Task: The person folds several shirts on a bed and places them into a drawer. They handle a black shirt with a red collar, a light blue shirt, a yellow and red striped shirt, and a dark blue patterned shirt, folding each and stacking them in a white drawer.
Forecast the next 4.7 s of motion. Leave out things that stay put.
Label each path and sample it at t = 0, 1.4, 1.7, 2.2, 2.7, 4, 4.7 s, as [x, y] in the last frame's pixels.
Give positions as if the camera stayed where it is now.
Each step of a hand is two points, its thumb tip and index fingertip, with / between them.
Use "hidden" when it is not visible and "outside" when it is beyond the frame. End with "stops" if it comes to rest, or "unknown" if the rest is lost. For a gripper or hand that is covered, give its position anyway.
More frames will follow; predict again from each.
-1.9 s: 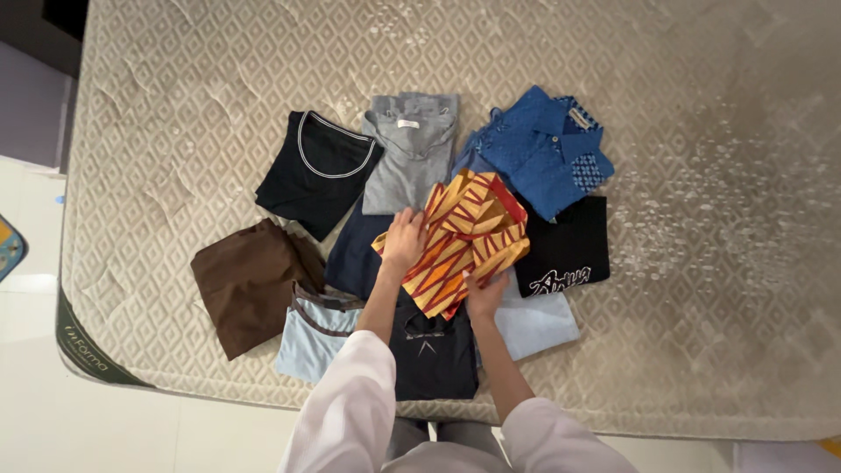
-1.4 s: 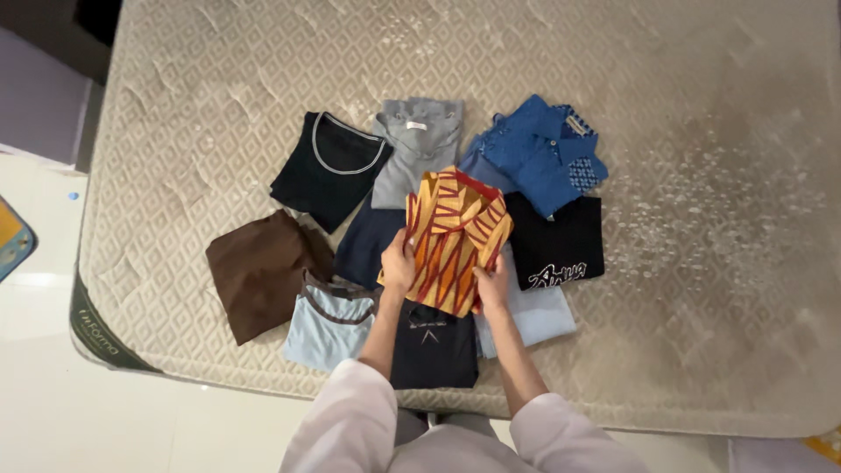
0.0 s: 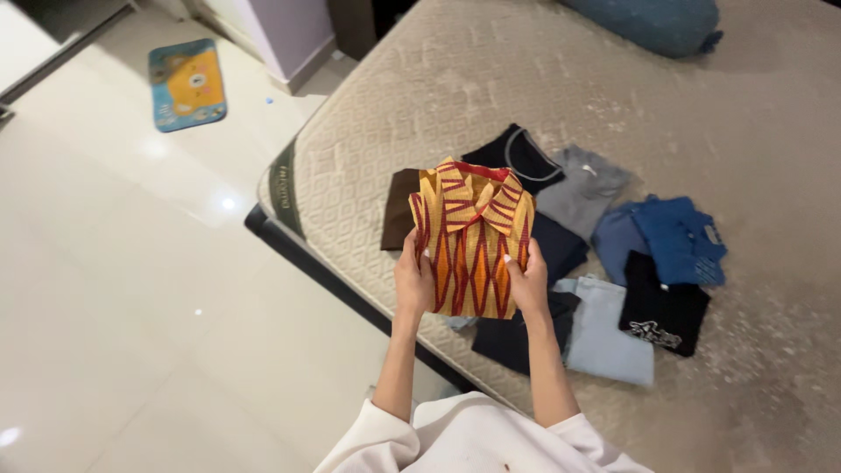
yellow and red striped shirt: [473, 239] [92, 278] [17, 254] [4, 204] outside outside outside
left hand: [422, 253]/[419, 224] [47, 323]/[25, 307] outside outside outside outside outside
right hand: [506, 254]/[511, 236] [134, 254]/[131, 228] [67, 230]/[65, 204] [51, 180]/[46, 158] outside outside outside

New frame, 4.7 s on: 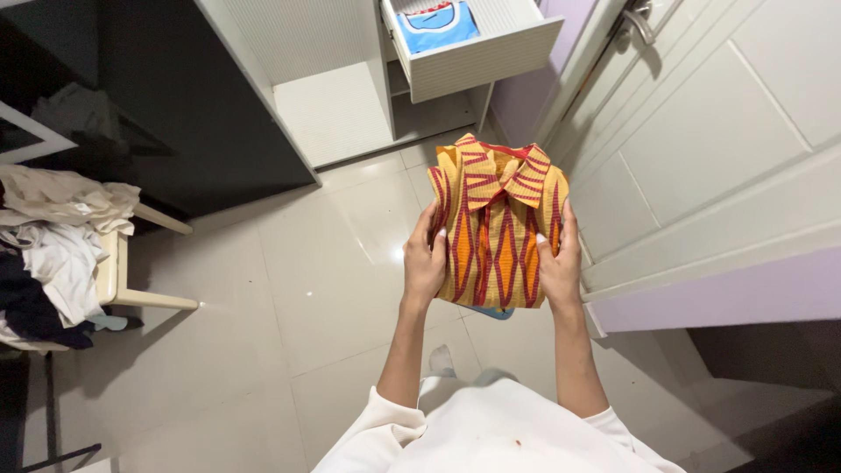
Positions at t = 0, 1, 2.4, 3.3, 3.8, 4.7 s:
yellow and red striped shirt: [497, 223] [515, 40] outside outside outside outside
left hand: [440, 231]/[435, 201] [471, 64]/[467, 42] outside [488, 30]/[475, 9] [489, 33]/[479, 12] [510, 51]/[498, 11]
right hand: [541, 234]/[563, 199] [548, 66]/[568, 36] outside outside outside [546, 40]/[522, 1]

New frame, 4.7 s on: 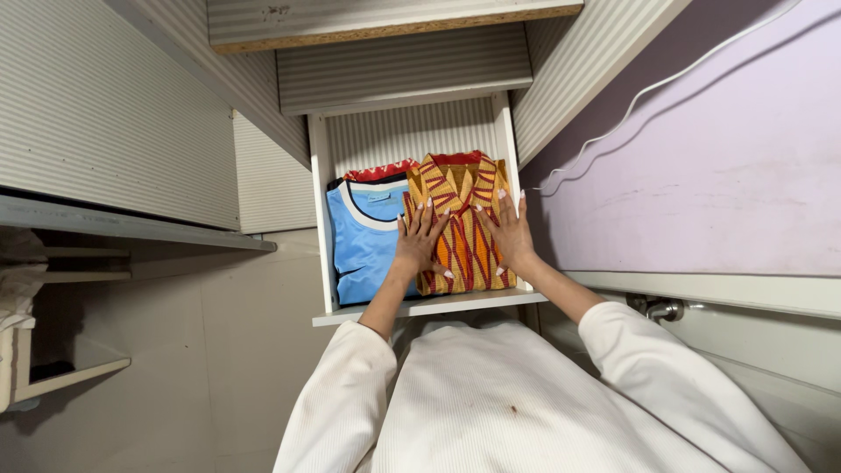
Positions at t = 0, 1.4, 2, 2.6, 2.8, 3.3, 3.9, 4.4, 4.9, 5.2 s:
yellow and red striped shirt: [460, 223] [460, 224] [454, 226] [404, 235] [404, 235] [404, 235] [404, 235] hidden hidden hidden
left hand: [447, 282]/[446, 212] [456, 277]/[447, 210] [449, 245]/[440, 216] [348, 225]/[343, 196] [290, 232]/[279, 200] [189, 320]/[161, 299] outside outside outside outside
right hand: [501, 274]/[481, 208] [486, 277]/[474, 206] [455, 250]/[468, 202] [368, 225]/[379, 183] [312, 235]/[313, 191] [209, 305]/[177, 270] [97, 467]/[53, 451] outside outside outside

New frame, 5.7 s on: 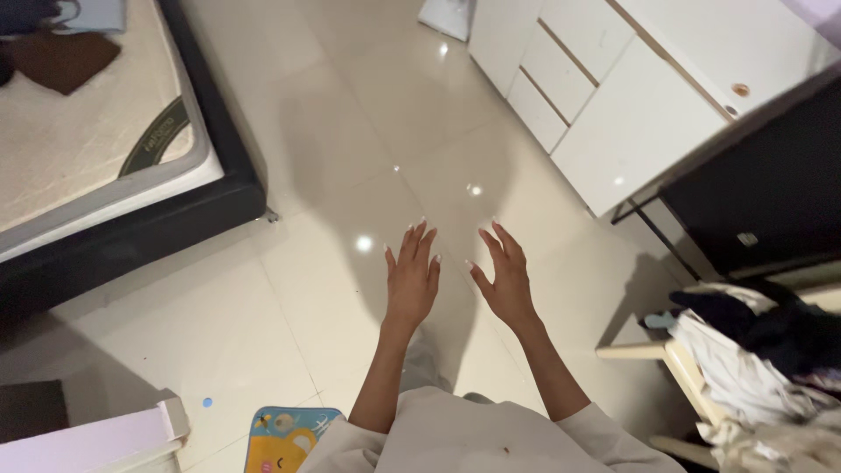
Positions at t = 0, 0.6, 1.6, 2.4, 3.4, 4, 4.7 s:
left hand: [435, 260]/[432, 232] [363, 119]/[356, 96] outside outside outside outside outside
right hand: [470, 265]/[482, 231] [397, 113]/[402, 78] outside outside outside outside outside

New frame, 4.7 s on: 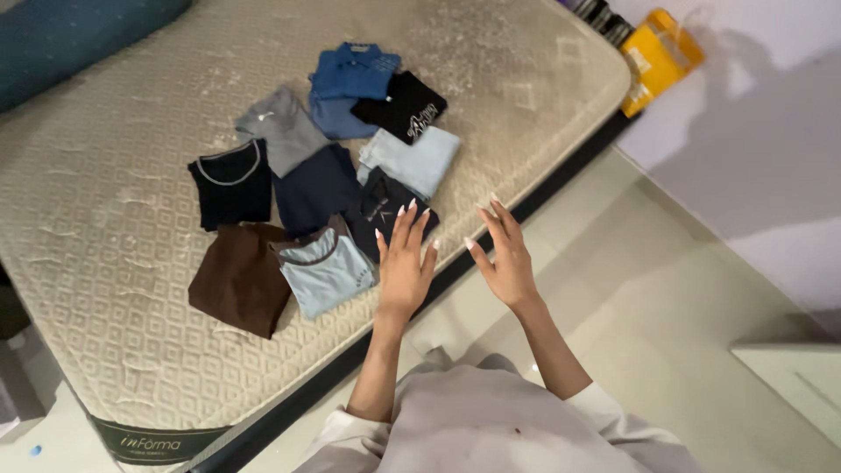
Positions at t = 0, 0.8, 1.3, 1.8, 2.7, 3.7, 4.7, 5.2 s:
blue collared shirt with patterned trim: [353, 72] [353, 72] [353, 72] [353, 72] [353, 72] [366, 73] [375, 70] [381, 83]
left hand: [434, 245]/[426, 212] [468, 121]/[447, 101] [450, 71]/[433, 54] [393, 39]/[380, 29] [335, 63]/[322, 57] [346, 69]/[330, 59] [349, 68]/[345, 62] [358, 85]/[352, 80]
right hand: [470, 242]/[482, 208] [503, 101]/[500, 71] [480, 51]/[474, 25] [421, 21]/outside [380, 49]/[380, 28] [380, 66]/[386, 66] [391, 57]/[395, 46] [400, 56]/[400, 45]

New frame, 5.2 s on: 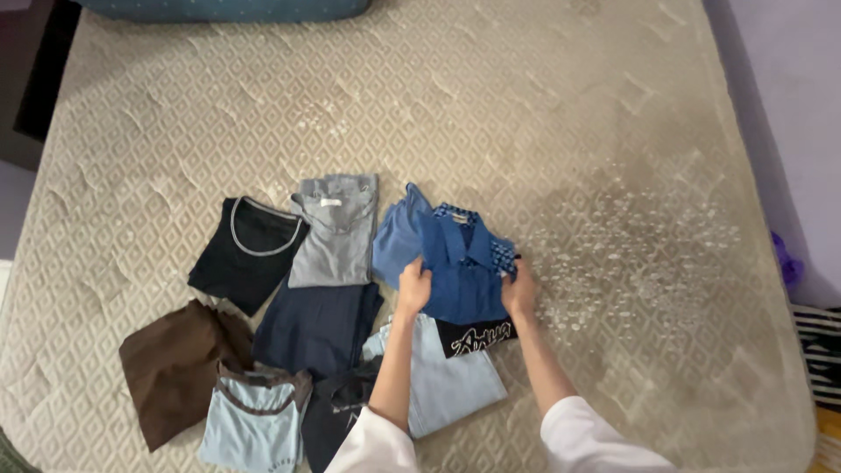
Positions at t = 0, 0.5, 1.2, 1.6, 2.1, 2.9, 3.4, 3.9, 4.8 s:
blue collared shirt with patterned trim: [464, 267] [441, 279] [446, 283] [458, 294] [465, 320] [450, 449] outside outside outside
left hand: [426, 268]/[427, 253] [407, 277]/[394, 269] [413, 286]/[404, 280] [422, 299]/[419, 289] [417, 339]/[404, 318] outside outside outside outside
right hand: [504, 265]/[515, 250] [467, 280]/[481, 268] [480, 279]/[493, 249] [483, 295]/[495, 269] [515, 325]/[532, 291] [516, 437]/[528, 389] outside/[395, 462] outside outside

